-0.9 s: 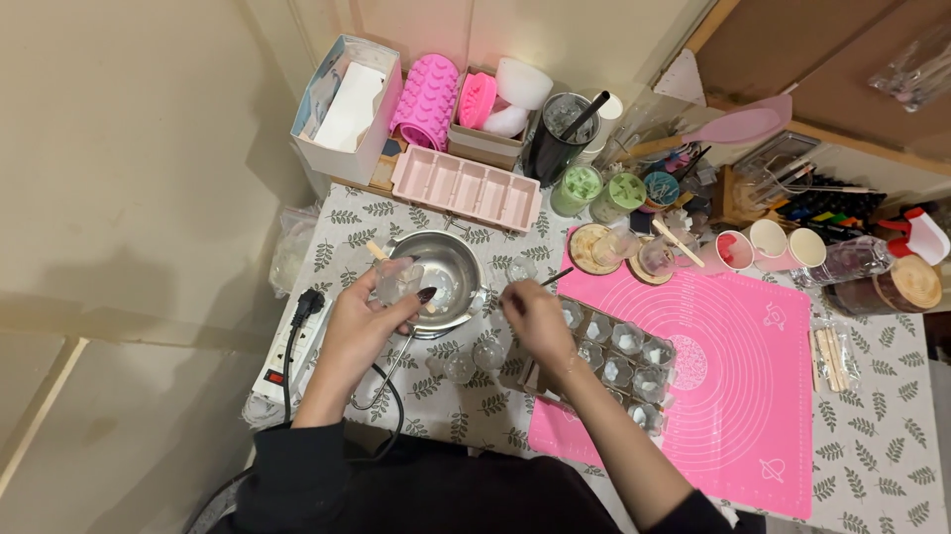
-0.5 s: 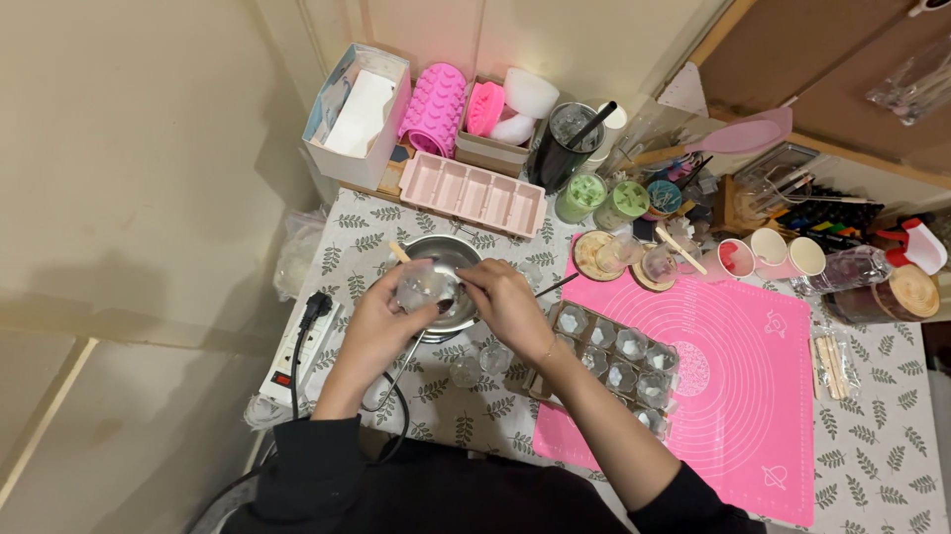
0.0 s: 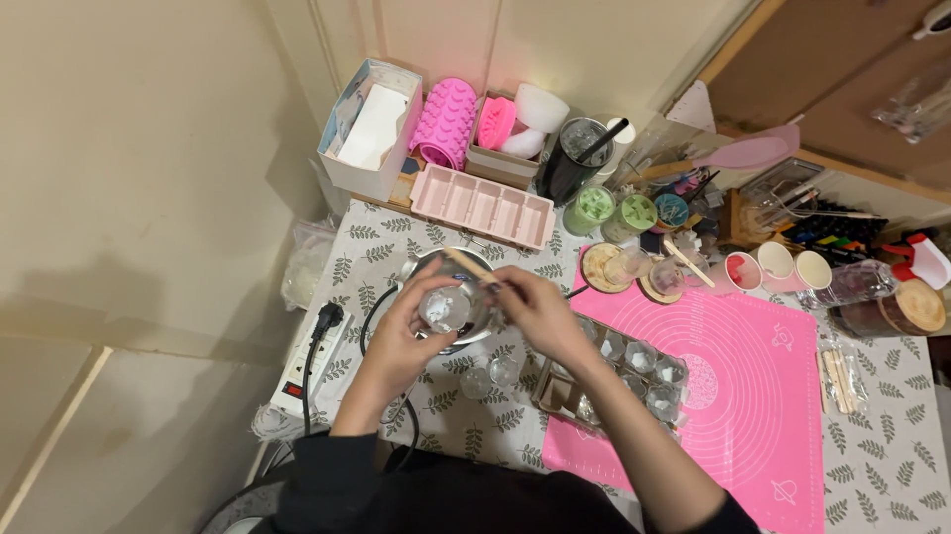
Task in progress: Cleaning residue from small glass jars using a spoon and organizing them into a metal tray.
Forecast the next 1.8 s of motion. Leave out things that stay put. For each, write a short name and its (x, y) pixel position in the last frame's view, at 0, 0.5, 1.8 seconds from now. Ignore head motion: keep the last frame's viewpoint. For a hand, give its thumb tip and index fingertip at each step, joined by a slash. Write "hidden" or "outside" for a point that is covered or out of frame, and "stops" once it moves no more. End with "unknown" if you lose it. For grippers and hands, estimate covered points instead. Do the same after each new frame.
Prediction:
wooden craft stick: (473, 267) (466, 294) (456, 298)
left hand: (455, 337)/(457, 282) (460, 313)/(448, 274) (459, 305)/(440, 269)
right hand: (496, 291)/(484, 287) (482, 314)/(489, 309) (472, 313)/(479, 314)

